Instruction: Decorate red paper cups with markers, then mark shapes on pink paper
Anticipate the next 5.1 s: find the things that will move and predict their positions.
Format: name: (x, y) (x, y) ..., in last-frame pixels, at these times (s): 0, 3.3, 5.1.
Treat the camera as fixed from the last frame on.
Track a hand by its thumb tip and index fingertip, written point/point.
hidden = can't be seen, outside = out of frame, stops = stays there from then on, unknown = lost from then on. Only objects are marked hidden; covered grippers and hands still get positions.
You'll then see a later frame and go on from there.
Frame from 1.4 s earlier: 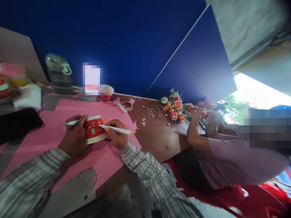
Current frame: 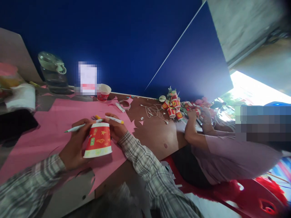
red printed paper cup: (99, 140) (92, 129) (100, 140)
white marker with yellow end: (114, 119) (136, 118) (119, 116)
white marker with green tip: (76, 128) (111, 120) (96, 120)
left hand: (100, 154)/(96, 122) (95, 138)/(86, 116) (101, 152)/(101, 122)
right hand: (105, 120)/(106, 115) (126, 114)/(128, 108) (112, 116)/(111, 113)

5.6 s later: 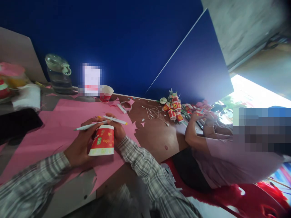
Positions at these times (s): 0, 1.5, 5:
red printed paper cup: (103, 140) (95, 129) (94, 130)
white marker with yellow end: (115, 120) (121, 122) (117, 130)
white marker with green tip: (90, 126) (71, 122) (72, 123)
left hand: (104, 152)/(103, 124) (96, 139)/(88, 114) (97, 138)/(87, 115)
right hand: (108, 122)/(108, 116) (115, 121)/(114, 112) (108, 126)/(105, 124)

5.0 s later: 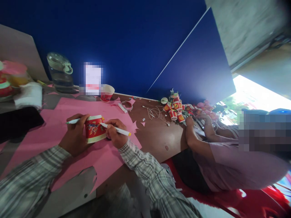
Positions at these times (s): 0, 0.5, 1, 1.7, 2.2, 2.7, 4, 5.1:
red printed paper cup: (95, 129) (95, 128) (95, 128) (95, 129) (95, 128) (96, 129) (96, 128) (106, 141)
white marker with yellow end: (117, 130) (117, 130) (116, 130) (114, 131) (118, 130) (117, 129) (120, 124) (124, 117)
white marker with green tip: (73, 122) (72, 122) (73, 121) (74, 121) (72, 121) (73, 121) (72, 121) (103, 117)
left hand: (97, 137)/(88, 114) (97, 137)/(87, 114) (97, 137)/(88, 114) (97, 138)/(88, 114) (97, 137)/(88, 114) (97, 138)/(89, 114) (97, 139)/(88, 114) (106, 154)/(103, 123)
right hand: (109, 125)/(106, 123) (109, 126)/(106, 125) (107, 127)/(104, 124) (105, 128)/(102, 125) (109, 126)/(105, 124) (109, 125)/(107, 122) (114, 121)/(114, 114) (116, 117)/(118, 111)

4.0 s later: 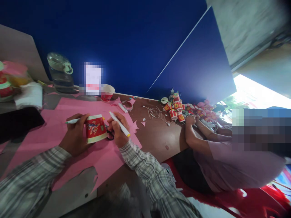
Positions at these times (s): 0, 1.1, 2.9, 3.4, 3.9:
red printed paper cup: (96, 128) (106, 140) (95, 128) stops
white marker with yellow end: (120, 124) (125, 117) (137, 118) stops
white marker with green tip: (73, 121) (103, 117) (114, 120) (113, 120) (116, 117)
left hand: (98, 139)/(89, 114) (107, 154)/(103, 123) (99, 138)/(91, 115) (99, 138)/(92, 117) (99, 139)/(90, 114)
right hand: (115, 121)/(114, 113) (116, 117)/(119, 111) (130, 114)/(131, 108) (128, 115)/(130, 109) (132, 113)/(133, 108)

